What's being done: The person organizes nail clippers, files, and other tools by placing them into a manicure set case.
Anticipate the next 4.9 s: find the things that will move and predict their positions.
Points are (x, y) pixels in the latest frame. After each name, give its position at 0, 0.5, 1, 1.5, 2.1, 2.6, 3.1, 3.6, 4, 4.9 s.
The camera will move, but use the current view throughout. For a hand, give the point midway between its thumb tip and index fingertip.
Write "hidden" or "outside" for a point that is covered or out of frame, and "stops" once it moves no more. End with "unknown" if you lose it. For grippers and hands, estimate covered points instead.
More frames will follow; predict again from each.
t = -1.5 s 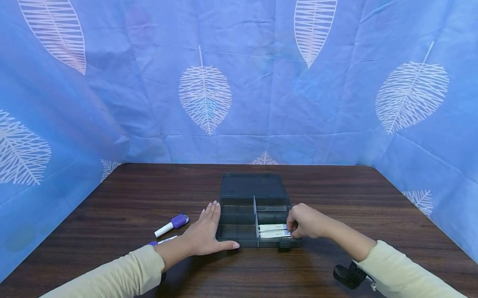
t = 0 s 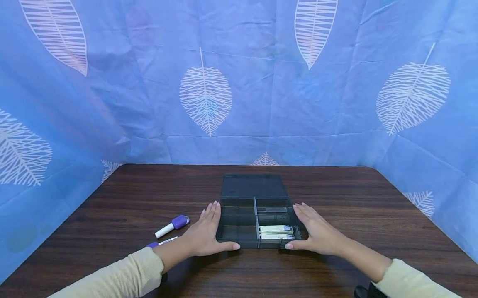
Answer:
clear artificial nail tip: hidden hidden hidden (192, 251) (192, 250) (201, 239) (218, 228) (236, 228) (240, 234) (247, 233)
left hand: (234, 221) (224, 213) (207, 241) (196, 253) (195, 253) (204, 243) (221, 231) (239, 231) (245, 235) (249, 224)

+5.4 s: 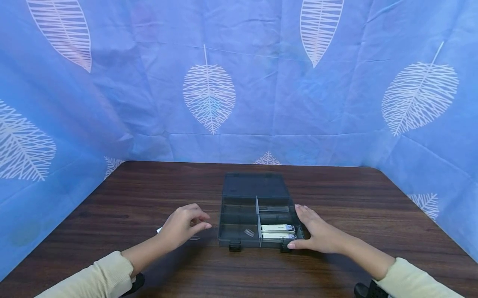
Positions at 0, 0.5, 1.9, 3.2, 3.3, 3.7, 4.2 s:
clear artificial nail tip: (195, 238) (195, 238) (201, 233) (241, 233) (240, 234) hidden hidden
left hand: (216, 224) (198, 239) (203, 235) (244, 233) (243, 234) (241, 235) (242, 222)

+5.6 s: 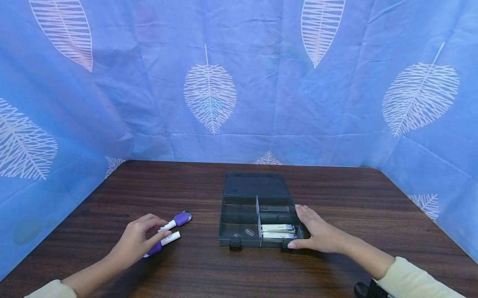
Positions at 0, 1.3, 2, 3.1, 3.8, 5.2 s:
purple nail polish bottle with white cap: (161, 243) (161, 243) (169, 236) (196, 215) (214, 205) (242, 205)
left hand: (175, 230) (157, 250) (164, 239) (192, 218) (209, 207) (239, 204)

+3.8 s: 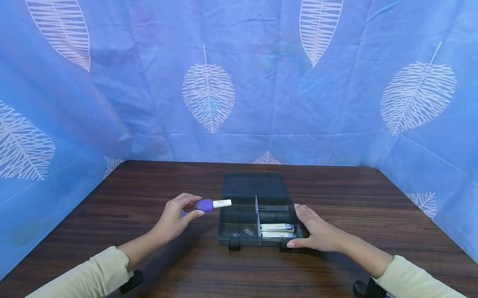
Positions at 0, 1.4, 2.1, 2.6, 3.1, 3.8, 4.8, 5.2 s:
purple nail polish bottle with white cap: (213, 204) (241, 205) (239, 207) stops
left hand: (208, 207) (238, 203) (235, 208) (231, 198) (210, 198) (173, 217) (167, 228) (170, 226)

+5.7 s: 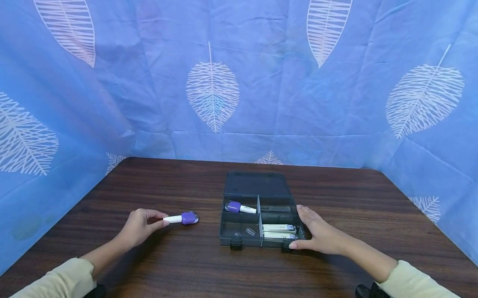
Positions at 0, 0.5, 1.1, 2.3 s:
purple nail polish bottle with white cap: (181, 219) (188, 208) (199, 204) (237, 203)
left hand: (173, 222) (180, 210) (191, 205) (228, 202)

